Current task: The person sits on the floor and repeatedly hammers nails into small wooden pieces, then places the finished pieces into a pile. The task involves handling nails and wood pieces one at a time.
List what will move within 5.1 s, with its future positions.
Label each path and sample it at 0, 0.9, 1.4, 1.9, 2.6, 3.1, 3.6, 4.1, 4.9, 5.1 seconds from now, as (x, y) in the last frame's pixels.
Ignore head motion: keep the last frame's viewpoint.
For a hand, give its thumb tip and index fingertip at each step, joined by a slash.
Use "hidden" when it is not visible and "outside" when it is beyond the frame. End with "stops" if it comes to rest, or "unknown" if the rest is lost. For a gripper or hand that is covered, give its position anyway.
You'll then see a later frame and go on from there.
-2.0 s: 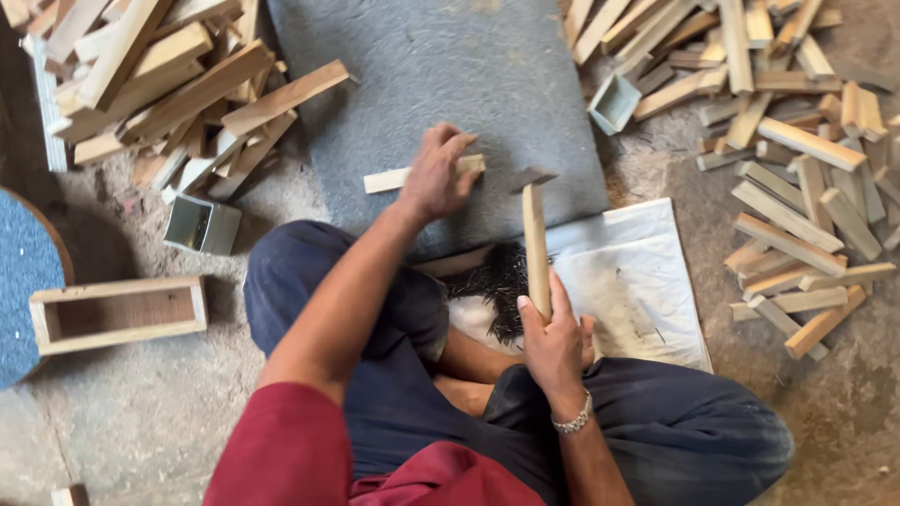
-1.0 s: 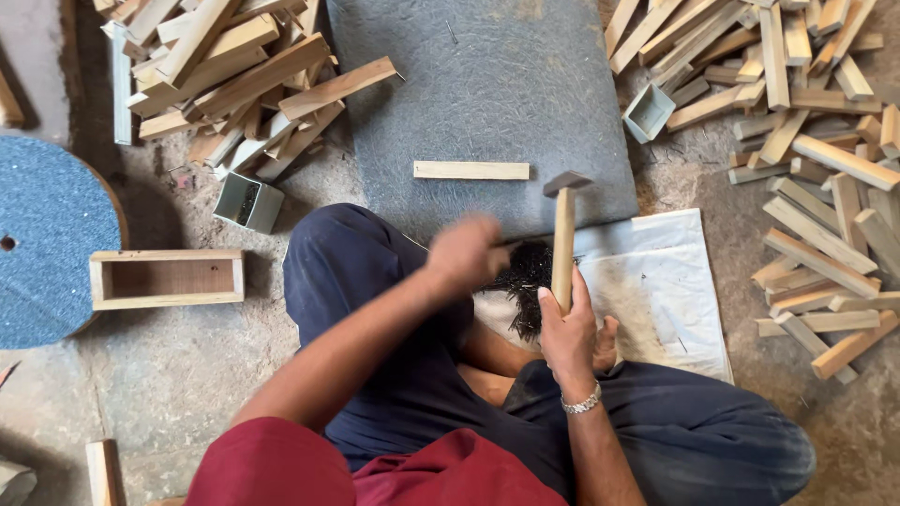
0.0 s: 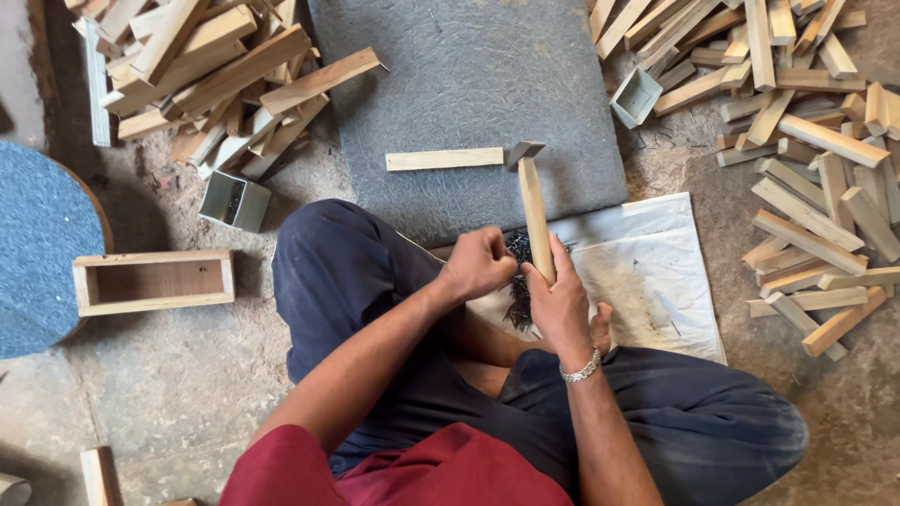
wooden-handled hammer: (534, 215) (553, 230) (554, 233) (553, 232) (553, 227) (552, 224) (531, 194) (540, 202) (540, 222) (527, 227)
short pale wooden stick: (444, 159) (444, 159) (444, 159) (444, 159) (444, 159) (442, 160) (439, 160) (442, 158) (259, 35) outside
left hand: (510, 258)/(499, 258) (484, 212)/(480, 204) (482, 251)/(485, 248) (499, 254)/(497, 253) (498, 154)/(503, 147) (500, 150)/(508, 144) (497, 159)/(485, 99) (485, 159)/(483, 106) (307, 48)/outside (521, 100)/(524, 46)
right hand: (527, 268)/(552, 235) (536, 279)/(556, 249) (538, 283)/(559, 252) (538, 280)/(560, 250) (538, 277)/(560, 245) (538, 270)/(565, 238) (529, 251)/(561, 215) (529, 258)/(558, 228) (526, 264)/(529, 246) (514, 257)/(510, 241)

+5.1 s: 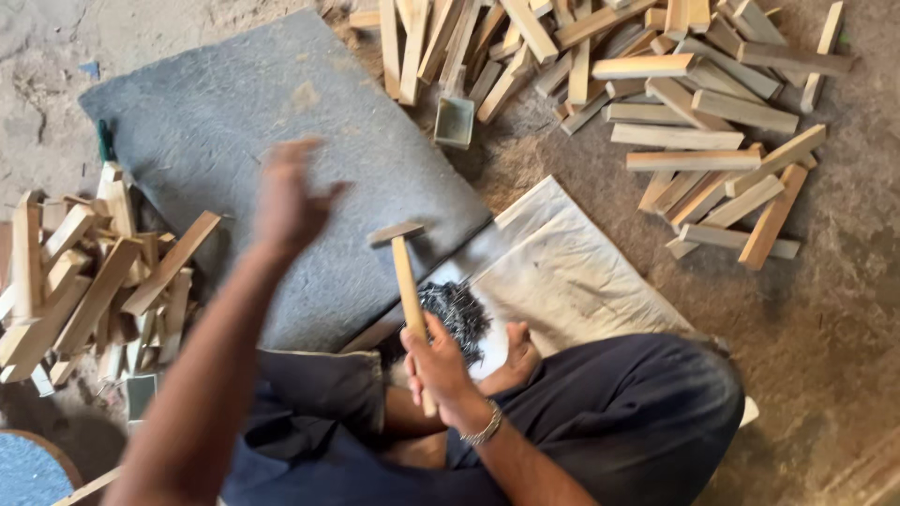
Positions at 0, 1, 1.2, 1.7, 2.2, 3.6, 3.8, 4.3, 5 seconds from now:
wooden-handled hammer: (409, 295) (402, 283) (446, 278) outside outside outside (627, 13) outside (543, 19)
small square metal container: (454, 121) (724, 339) (779, 379) hidden hidden hidden hidden hidden hidden
heap of short wooden sticks: (647, 98) (647, 98) (647, 98) (593, 89) (577, 98) (597, 125) (594, 145) (579, 126) (583, 120)
left hand: (345, 189)/(319, 147) (623, 307)/(637, 240) (479, 165)/(462, 126) (438, 79)/(386, 57) (437, 65)/(386, 51) (477, 184)/(478, 165) (474, 179)/(474, 156) (475, 165)/(472, 143) (475, 136)/(434, 103)
right hand: (403, 333)/(405, 313) (409, 348)/(416, 325) (444, 325)/(468, 293) outside outside outside (666, 45)/(670, 40) outside (614, 37)/(590, 24)

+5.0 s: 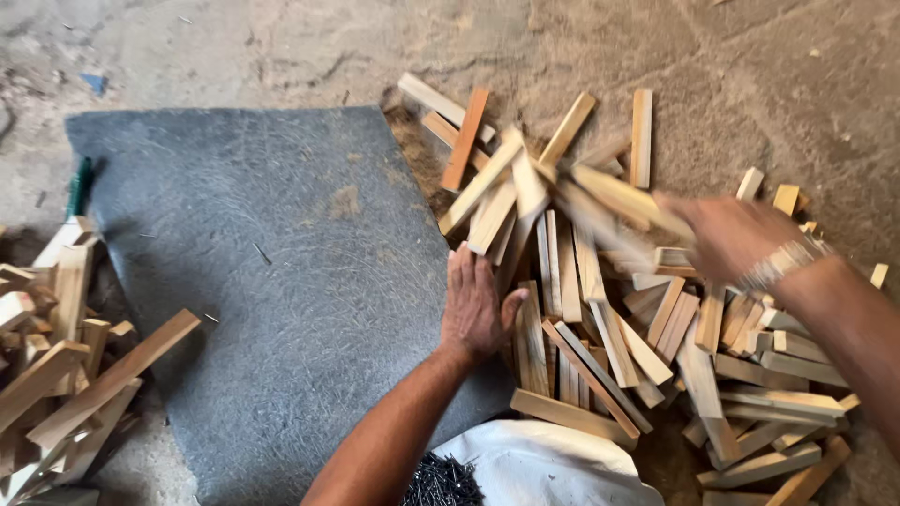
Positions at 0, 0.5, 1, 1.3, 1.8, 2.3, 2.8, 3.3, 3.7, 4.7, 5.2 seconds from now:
wooden-handled hammer: (619, 197) (583, 77) (520, 171) (559, 310) (585, 94) (689, 245) (707, 131) (688, 299) (532, 447) (489, 456) (488, 459)
short pale wooden stick: hidden hidden hidden hidden hidden hidden (503, 240) (508, 261) (437, 270) (363, 375) (330, 358)
heap of short wooden sticks: (633, 295) (612, 271) (639, 297) (683, 302) (674, 276) (684, 300) (661, 288) (672, 309) stops
left hand: (523, 290)/(485, 246) (526, 293)/(503, 254) (525, 294)/(480, 243) (539, 310)/(491, 238) (542, 301)/(496, 240) (538, 299)/(500, 240) (537, 292)/(500, 238) (517, 272)/(510, 241) (433, 273)/(418, 252) (344, 388)/(349, 384) (333, 371)/(326, 355)
right hand: (695, 244)/(665, 215) (638, 133)/(630, 117) (571, 206)/(564, 190) (642, 348)/(606, 309) (627, 134)/(610, 124) (758, 320)/(717, 273) (710, 179)/(725, 140) (704, 380)/(735, 329) outside/(544, 480) (488, 483)/(476, 460) (486, 487)/(474, 459)

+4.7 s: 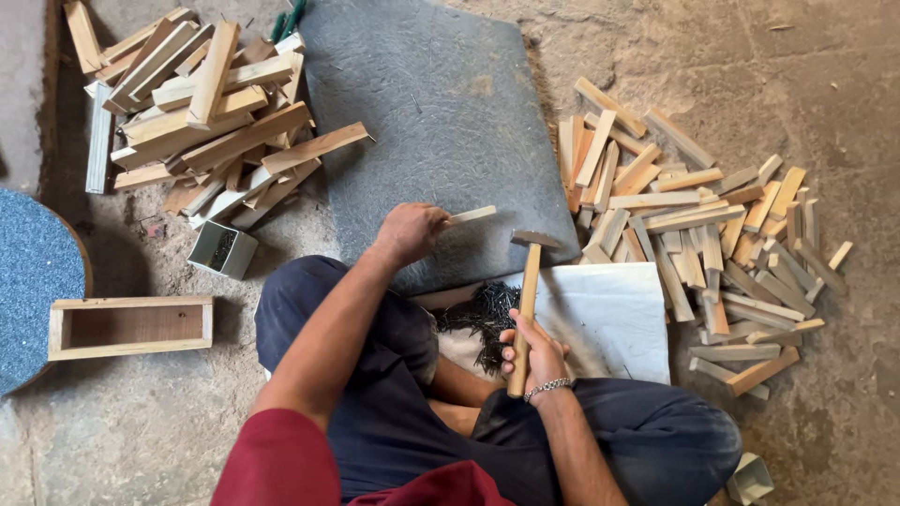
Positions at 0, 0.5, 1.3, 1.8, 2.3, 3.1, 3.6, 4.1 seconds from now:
wooden-handled hammer: (527, 302) (527, 302) (527, 294) (499, 263) (533, 302) (532, 302) (534, 298) (533, 290)
short pale wooden stick: (444, 222) (423, 201) (417, 207) stops
left hand: (432, 222)/(435, 222) (429, 205)/(426, 193) (482, 311)/(485, 303) (491, 309)/(485, 307) (481, 286)/(473, 283) (460, 215)/(461, 214) (467, 199)/(471, 193) (468, 203)/(473, 194)
right hand: (524, 316)/(512, 309) (524, 316)/(512, 307) (518, 312)/(518, 300) (490, 295)/(501, 269) (524, 316)/(522, 308) (521, 318)/(520, 304) (525, 313)/(522, 304) (519, 306)/(539, 278)

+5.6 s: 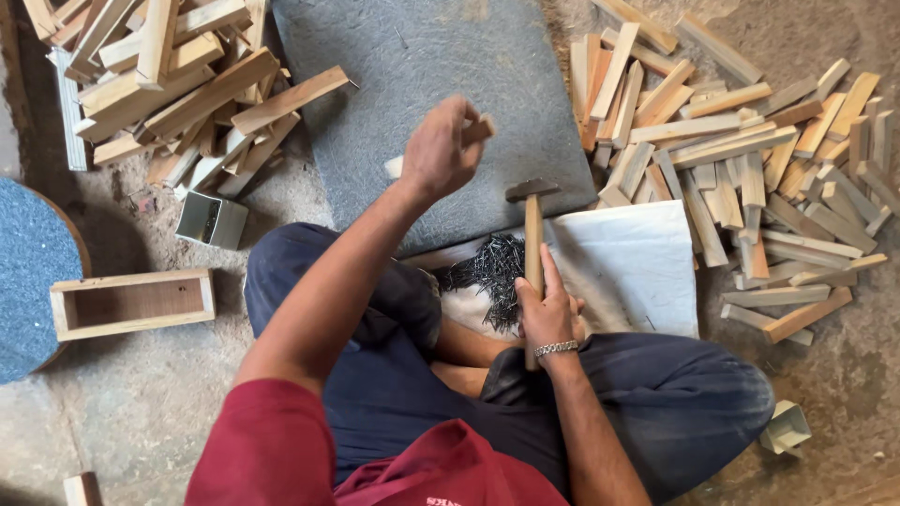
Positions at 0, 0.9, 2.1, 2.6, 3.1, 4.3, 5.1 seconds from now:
wooden-handled hammer: (534, 256) (507, 226) (531, 254) (530, 250) (532, 200) (509, 202) (517, 253)
short pale wooden stick: (439, 148) (426, 179) (426, 179) (426, 179) (417, 171) (402, 160) (299, 149)
left hand: (472, 139)/(464, 121) (462, 282)/(463, 278) (475, 171)/(475, 170) (475, 157)/(477, 153) (475, 161)/(477, 139) (444, 153)/(441, 110) (354, 157)/(354, 119)
right hand: (518, 289)/(546, 252) (499, 262)/(521, 218) (514, 285)/(544, 243) (511, 284)/(540, 242) (517, 253)/(542, 209) (501, 254)/(522, 209) (508, 277)/(529, 245)

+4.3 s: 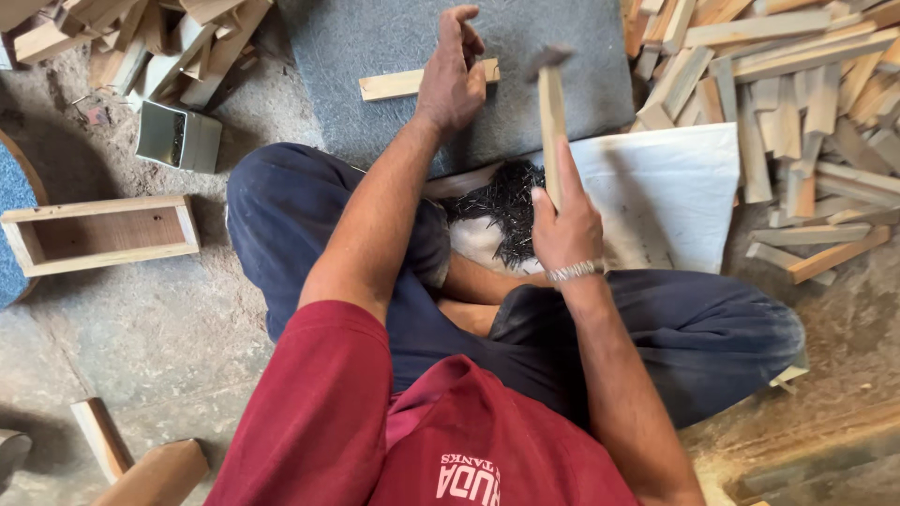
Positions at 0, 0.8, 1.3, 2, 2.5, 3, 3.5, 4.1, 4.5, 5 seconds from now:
wooden-handled hammer: (554, 138) (557, 197) (564, 208) (571, 209) (575, 201) (554, 161) (566, 207) (560, 196) stops
short pale wooden stick: (427, 80) (305, 65) (212, 53) stops
short pale wooden stick: hidden hidden (674, 84) (476, 83) (477, 100) (458, 103) (458, 103) (458, 103) (458, 103) (447, 105)
left hand: (478, 72)/(478, 16) (373, 77)/(373, 26) (667, 123)/(672, 119) (426, 87)/(426, 115) (436, 125)/(429, 102) (484, 216)/(486, 212) (490, 220)/(489, 212) (507, 114)/(510, 109) (512, 86)/(516, 76) (515, 90)/(523, 77)
right hand: (540, 198)/(569, 146) (546, 225)/(570, 187) (553, 217)/(578, 181) (563, 221)/(582, 186) (553, 221)/(591, 181) (538, 202)/(574, 150) (546, 236)/(576, 194) (541, 228)/(577, 187) (542, 230)/(576, 189) (540, 222)/(579, 173)

